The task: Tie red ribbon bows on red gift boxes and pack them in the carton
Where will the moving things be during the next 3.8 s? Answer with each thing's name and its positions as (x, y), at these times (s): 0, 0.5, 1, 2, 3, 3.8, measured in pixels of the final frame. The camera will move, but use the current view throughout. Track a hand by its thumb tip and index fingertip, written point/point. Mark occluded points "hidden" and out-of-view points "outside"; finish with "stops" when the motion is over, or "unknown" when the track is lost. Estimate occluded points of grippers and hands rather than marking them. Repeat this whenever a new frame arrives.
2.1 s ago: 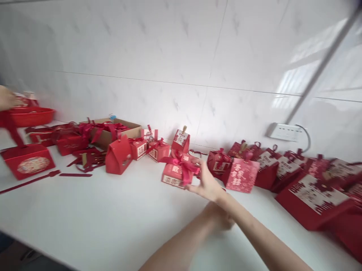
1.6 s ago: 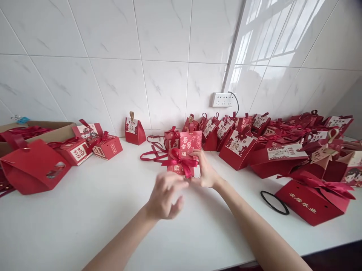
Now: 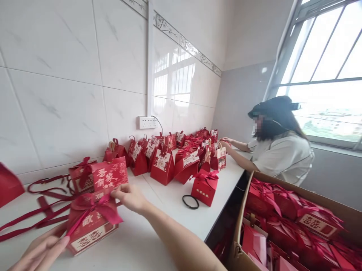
red gift box with ribbon bow: (92, 221) (91, 218) (114, 202) (112, 208) (111, 211) (112, 213)
right hand: (106, 193)/(117, 197) (108, 195)/(117, 195) (128, 190)/(133, 193) (128, 187)/(133, 193) (130, 189)/(134, 195) (119, 223)/(118, 185)

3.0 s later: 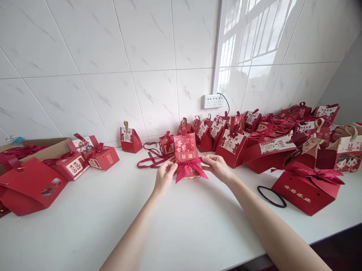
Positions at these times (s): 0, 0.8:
left hand: (178, 163)/(174, 170) (177, 160)/(176, 162)
right hand: (202, 157)/(204, 163) (195, 180)/(191, 152)

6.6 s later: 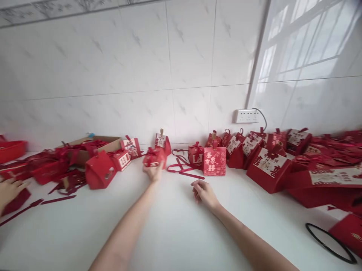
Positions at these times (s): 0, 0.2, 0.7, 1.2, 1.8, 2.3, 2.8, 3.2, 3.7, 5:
red gift box with ribbon bow: (154, 158) (178, 160) (208, 172) (203, 175) (203, 178) (207, 189) (207, 190) (208, 190) (205, 188) (208, 191)
left hand: (161, 158)/(150, 155) (188, 170)/(168, 164) (184, 173)/(184, 166) (193, 176)/(190, 182) (189, 172)/(187, 178) (184, 173)/(182, 177) (167, 167)/(165, 170) (162, 167)/(161, 169) (152, 160)/(151, 167) (197, 179)/(194, 184)
right hand: (192, 181)/(192, 186) (200, 184)/(202, 175) (215, 178)/(216, 167) (209, 180)/(209, 171) (211, 179)/(216, 181) (227, 174)/(229, 176) (254, 167)/(256, 169) (259, 165)/(262, 170) (301, 159)/(283, 175) (219, 181)/(225, 188)

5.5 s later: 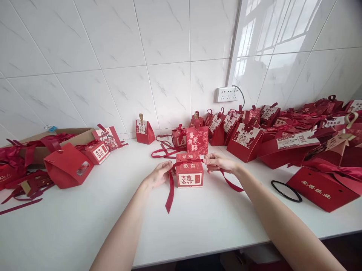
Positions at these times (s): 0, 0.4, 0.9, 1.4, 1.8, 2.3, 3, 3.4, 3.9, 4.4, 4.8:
red gift box with ribbon bow: (189, 171) (191, 171) (192, 172) (192, 174) (192, 179) (192, 176) (194, 172) (196, 176) (196, 179) (194, 189) (206, 190)
left hand: (174, 164)/(170, 171) (178, 164)/(179, 169) (169, 161)/(160, 170) (162, 129)/(165, 135) (177, 130)/(183, 119) (145, 139)/(139, 153) (183, 163)/(179, 171) (185, 168)/(182, 176) (189, 172)/(176, 175) (184, 182)/(174, 187) (197, 190)/(187, 195)
right hand: (203, 162)/(212, 164) (209, 156)/(211, 159) (202, 151)/(203, 157) (203, 128)/(198, 134) (185, 126)/(189, 134) (246, 112)/(228, 143) (201, 164)/(212, 169) (206, 167)/(215, 170) (210, 157)/(216, 167) (194, 168)/(195, 177) (198, 168)/(196, 170)

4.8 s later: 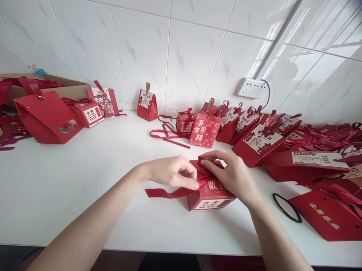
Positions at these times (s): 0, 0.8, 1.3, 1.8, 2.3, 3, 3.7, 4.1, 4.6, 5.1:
left hand: (198, 186)/(185, 188) (195, 160)/(194, 168) (200, 152)/(197, 153) (201, 150)/(197, 153) (199, 145)/(196, 147) (211, 158)/(210, 165) (209, 160)/(212, 169) (206, 166)/(199, 172) (199, 175)/(187, 177) (200, 175)/(190, 178)
right hand: (203, 161)/(200, 162) (202, 163)/(197, 157) (207, 155)/(206, 159) (201, 158)/(201, 158) (201, 160)/(204, 161) (207, 155)/(212, 156) (205, 170)/(208, 168) (216, 168)/(218, 171) (225, 178)/(228, 180) (226, 189)/(223, 184)

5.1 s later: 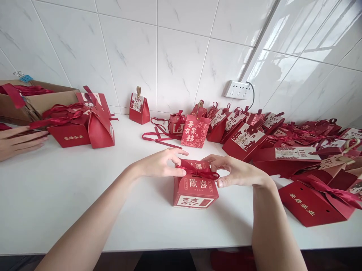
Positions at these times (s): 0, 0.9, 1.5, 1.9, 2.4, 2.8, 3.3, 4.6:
red gift box with ribbon bow: (195, 185) (185, 181) (185, 189) (182, 192) (177, 171) (181, 170) stops
left hand: (188, 173)/(179, 176) (180, 159)/(174, 169) (172, 175)/(162, 181) (178, 189)/(184, 177) (178, 153)/(176, 149) (185, 158)/(185, 150) (188, 156)/(182, 151) (178, 162)/(164, 170)
right hand: (211, 184)/(210, 180) (202, 172)/(205, 176) (212, 189)/(215, 189) (206, 195)/(207, 193) (194, 155)/(193, 156) (195, 173)/(201, 177) (187, 184)/(203, 189) (194, 154)/(204, 166)

